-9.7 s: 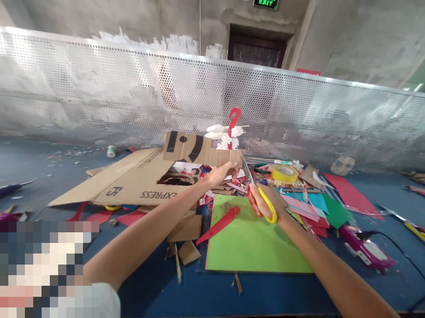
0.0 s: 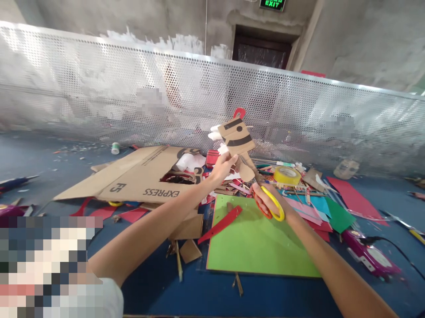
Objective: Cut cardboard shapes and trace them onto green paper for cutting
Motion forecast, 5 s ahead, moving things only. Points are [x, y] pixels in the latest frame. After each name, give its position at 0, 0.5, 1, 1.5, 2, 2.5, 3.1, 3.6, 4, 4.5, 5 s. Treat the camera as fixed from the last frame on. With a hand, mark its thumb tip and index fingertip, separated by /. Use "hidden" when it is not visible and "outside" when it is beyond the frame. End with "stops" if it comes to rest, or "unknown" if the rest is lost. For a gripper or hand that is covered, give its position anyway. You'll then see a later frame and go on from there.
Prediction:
yellow and orange handled scissors: hidden [258, 189] [253, 186] [250, 186] [252, 190] [249, 191] [252, 190] [250, 192] [254, 191] [257, 190] [257, 193]
left hand: [241, 157]/[238, 160] [240, 156]/[234, 163] [234, 154]/[228, 160] [233, 155]/[229, 159] [236, 154]/[231, 160] [236, 154]/[230, 161] [238, 156]/[232, 162] [238, 155]/[231, 162] [243, 159]/[234, 167] [238, 152]/[235, 160] [236, 151]/[232, 161]

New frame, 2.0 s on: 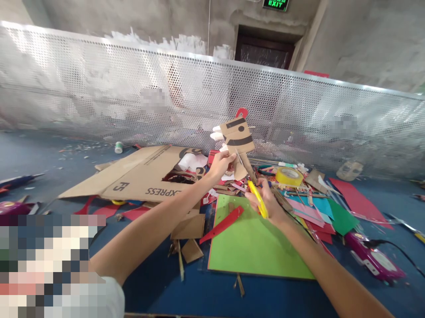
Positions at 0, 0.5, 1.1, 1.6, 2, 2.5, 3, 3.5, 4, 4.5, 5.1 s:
cardboard piece with black stripes and dot: [238, 142] [239, 143] [240, 143] [243, 144] [245, 146] [244, 146] [243, 148] [245, 150] [245, 151] [247, 152] [237, 151]
left hand: [238, 154]/[233, 160] [238, 154]/[231, 161] [240, 156]/[234, 162] [240, 155]/[233, 163] [245, 159]/[236, 167] [241, 152]/[237, 160] [238, 151]/[234, 161] [241, 153]/[237, 163] [242, 154]/[237, 167] [243, 157]/[238, 167] [233, 151]/[230, 160]
right hand: [244, 194]/[258, 186] [242, 194]/[247, 181] [243, 190]/[249, 197] [244, 188]/[246, 199] [247, 187]/[249, 197] [246, 189]/[255, 198] [246, 189]/[253, 202] stops

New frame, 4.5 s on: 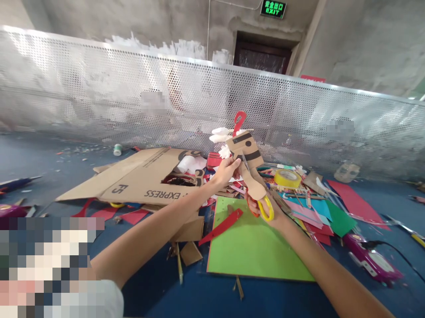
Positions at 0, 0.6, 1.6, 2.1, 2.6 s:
yellow and orange handled scissors: [253, 194] [247, 189] [245, 191] [247, 189] [260, 200]
cardboard piece with black stripes and dot: [246, 155] [236, 154] [239, 156] [234, 155] [247, 154]
left hand: [242, 159]/[237, 169] [232, 154]/[229, 162] [233, 156]/[229, 163] [231, 155]/[227, 162] [241, 156]/[238, 163]

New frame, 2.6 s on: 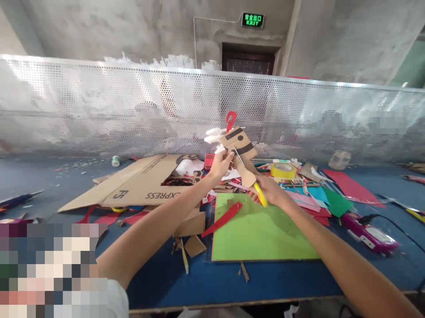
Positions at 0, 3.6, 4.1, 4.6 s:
yellow and orange handled scissors: [257, 190] [262, 184] [268, 189] [265, 184]
cardboard piece with black stripes and dot: [240, 148] [244, 146] [242, 148] [252, 148]
left hand: [235, 151]/[232, 158] [234, 142]/[231, 143] [228, 142]/[226, 144] [237, 149]/[234, 149]
right hand: [243, 188]/[247, 188] [250, 187]/[245, 180] [248, 180]/[250, 184] [249, 184]/[248, 185]

